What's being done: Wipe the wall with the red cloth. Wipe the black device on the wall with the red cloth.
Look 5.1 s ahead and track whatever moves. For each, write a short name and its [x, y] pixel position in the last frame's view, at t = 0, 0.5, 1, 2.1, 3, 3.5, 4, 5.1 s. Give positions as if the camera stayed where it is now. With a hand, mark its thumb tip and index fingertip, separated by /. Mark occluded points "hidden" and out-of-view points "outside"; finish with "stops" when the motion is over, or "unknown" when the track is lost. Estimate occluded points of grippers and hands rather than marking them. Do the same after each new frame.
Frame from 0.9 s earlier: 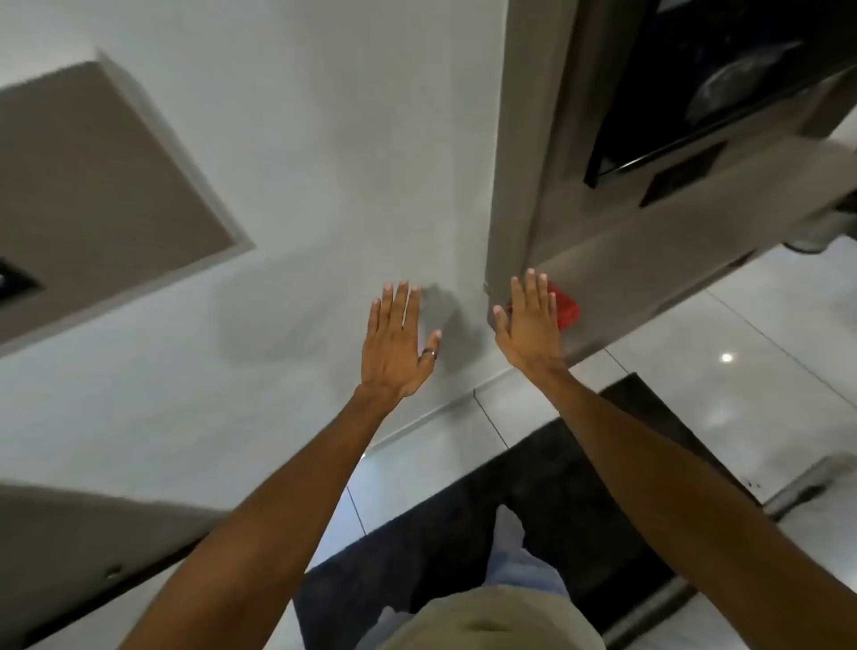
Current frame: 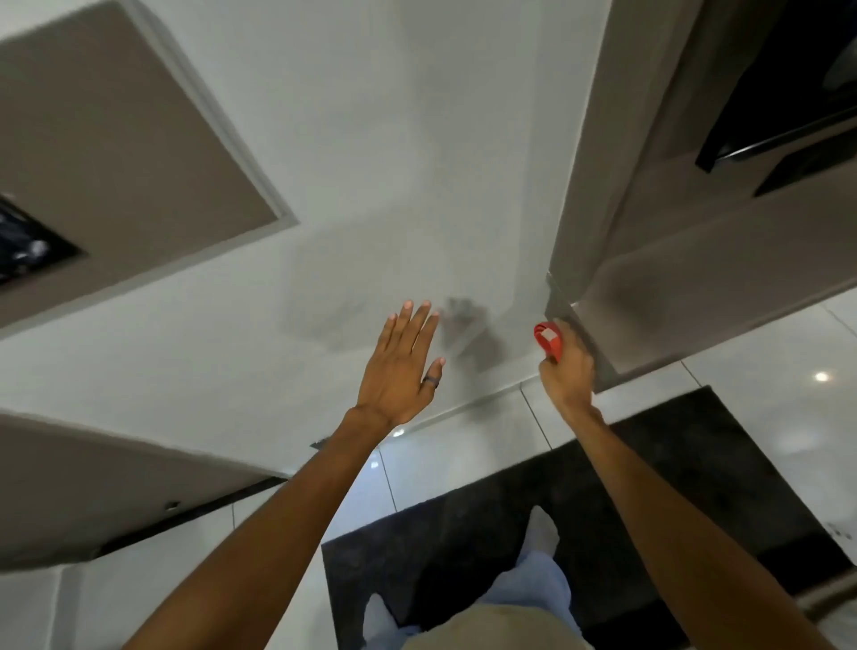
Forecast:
red cloth: [549, 340] outside outside outside outside outside outside outside
left hand: [438, 354]/[430, 309] outside outside outside outside outside outside outside
right hand: [541, 360]/[550, 321] outside outside outside outside outside outside outside

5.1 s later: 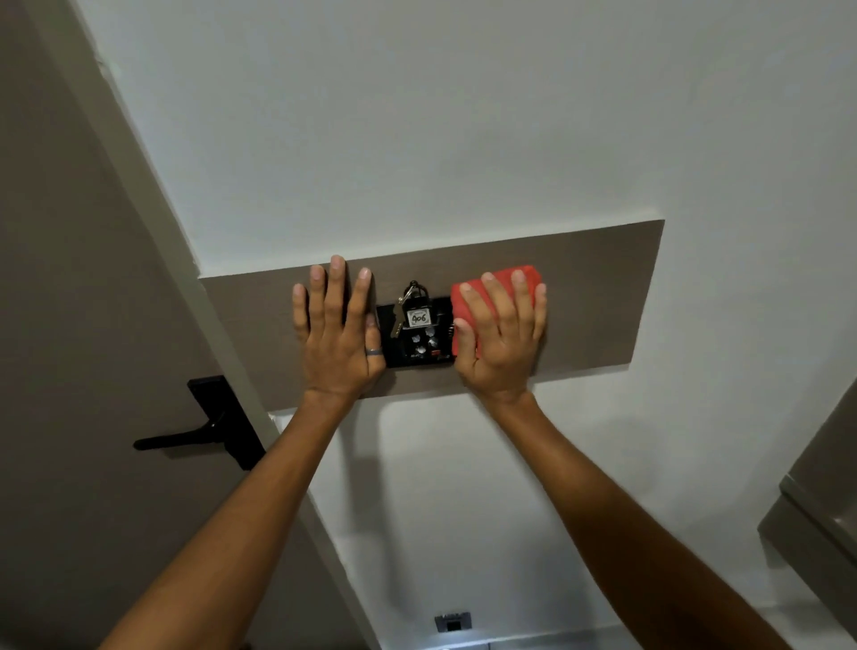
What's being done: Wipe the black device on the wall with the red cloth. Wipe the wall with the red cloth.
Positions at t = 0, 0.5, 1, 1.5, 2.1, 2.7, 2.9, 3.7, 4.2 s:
red cloth: [495, 311] [480, 307] [445, 337] [426, 351] [418, 355] [486, 353] [500, 343] [650, 409] outside
left hand: [363, 312]/[353, 266] [361, 312]/[352, 266] [357, 316]/[351, 267] [357, 317]/[351, 268] [356, 317]/[349, 270] [353, 313]/[349, 267] [367, 327]/[367, 281] [609, 446]/[598, 390] [833, 540]/[795, 490]
right hand: [466, 307]/[473, 276] [445, 325]/[452, 291] [424, 358]/[421, 324] [385, 349]/[402, 316] [385, 362]/[398, 328] [465, 373]/[451, 342] [475, 354]/[468, 316] [674, 450]/[660, 408] outside

